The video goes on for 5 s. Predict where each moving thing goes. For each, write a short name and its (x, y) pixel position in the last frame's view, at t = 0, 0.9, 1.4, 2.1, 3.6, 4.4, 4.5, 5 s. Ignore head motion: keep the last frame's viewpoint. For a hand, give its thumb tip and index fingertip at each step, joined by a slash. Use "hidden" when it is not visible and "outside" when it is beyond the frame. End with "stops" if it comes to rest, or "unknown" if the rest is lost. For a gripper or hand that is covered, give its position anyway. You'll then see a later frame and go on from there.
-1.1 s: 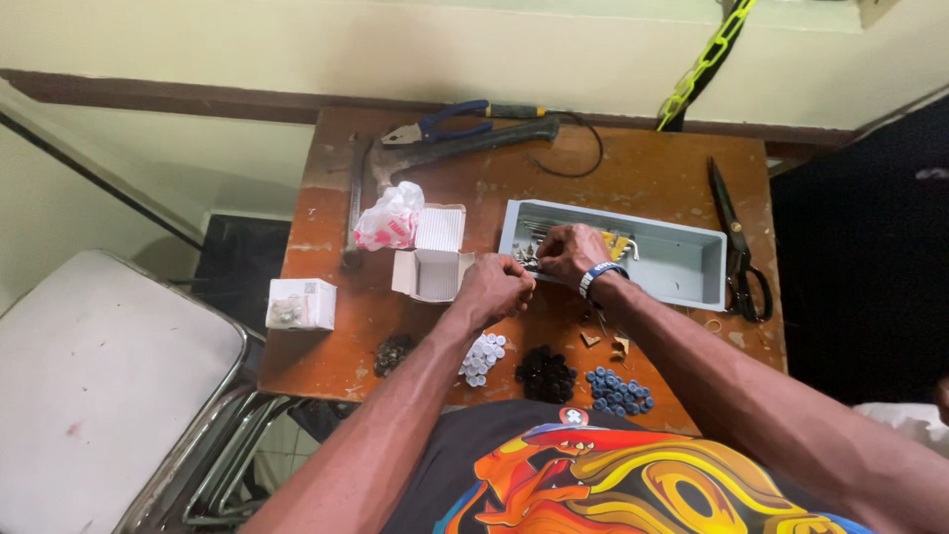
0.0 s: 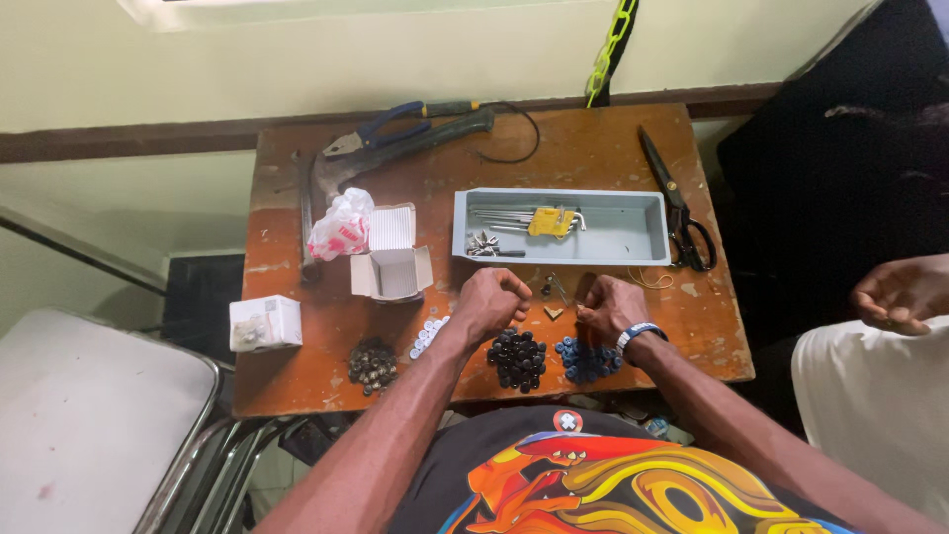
small brass metal pieces: (553, 313) (564, 318) (581, 318) (594, 306) (595, 298) (613, 301) (609, 300) (587, 309)
left hand: (513, 299)/(525, 297) (515, 322)/(521, 323) (518, 325)/(522, 326) (524, 326)/(524, 328) (560, 290)/(562, 288) (563, 283)/(564, 281) (560, 285)/(560, 280) (566, 294)/(566, 285)
right hand: (583, 314)/(596, 306) (565, 321)/(583, 306) (580, 320)/(590, 307) (598, 298)/(600, 295) (595, 292)/(586, 287) (606, 298)/(602, 294) (603, 298)/(599, 293) (588, 296)/(582, 292)

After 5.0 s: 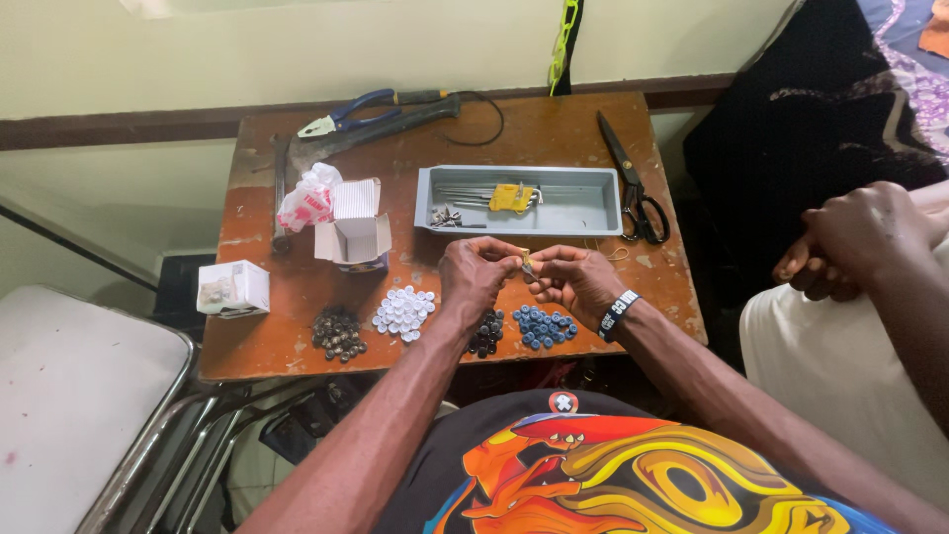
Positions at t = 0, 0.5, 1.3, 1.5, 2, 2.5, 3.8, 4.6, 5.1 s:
small brass metal pieces: (526, 263) (529, 260) (496, 278) (489, 281) (479, 282) (471, 280) (470, 276) (451, 276) (448, 272)
thin metal pin: hidden hidden (475, 259) (469, 257) (466, 254) (461, 250) (462, 246) (442, 251) (437, 246)
left hand: (518, 260)/(518, 253) (513, 252)/(517, 246) (491, 277)/(492, 276) (479, 278)/(483, 278) (471, 273)/(473, 275) (466, 270)/(469, 271) (465, 261)/(468, 265) (447, 267)/(449, 269) (443, 260)/(447, 262)
right hand: (540, 263)/(535, 261) (543, 263)/(539, 260) (508, 281)/(510, 280) (505, 281)/(504, 282) (527, 272)/(531, 258) (525, 275)/(524, 264) (518, 267)/(518, 265) (475, 227)/(464, 222) (492, 208)/(485, 202)

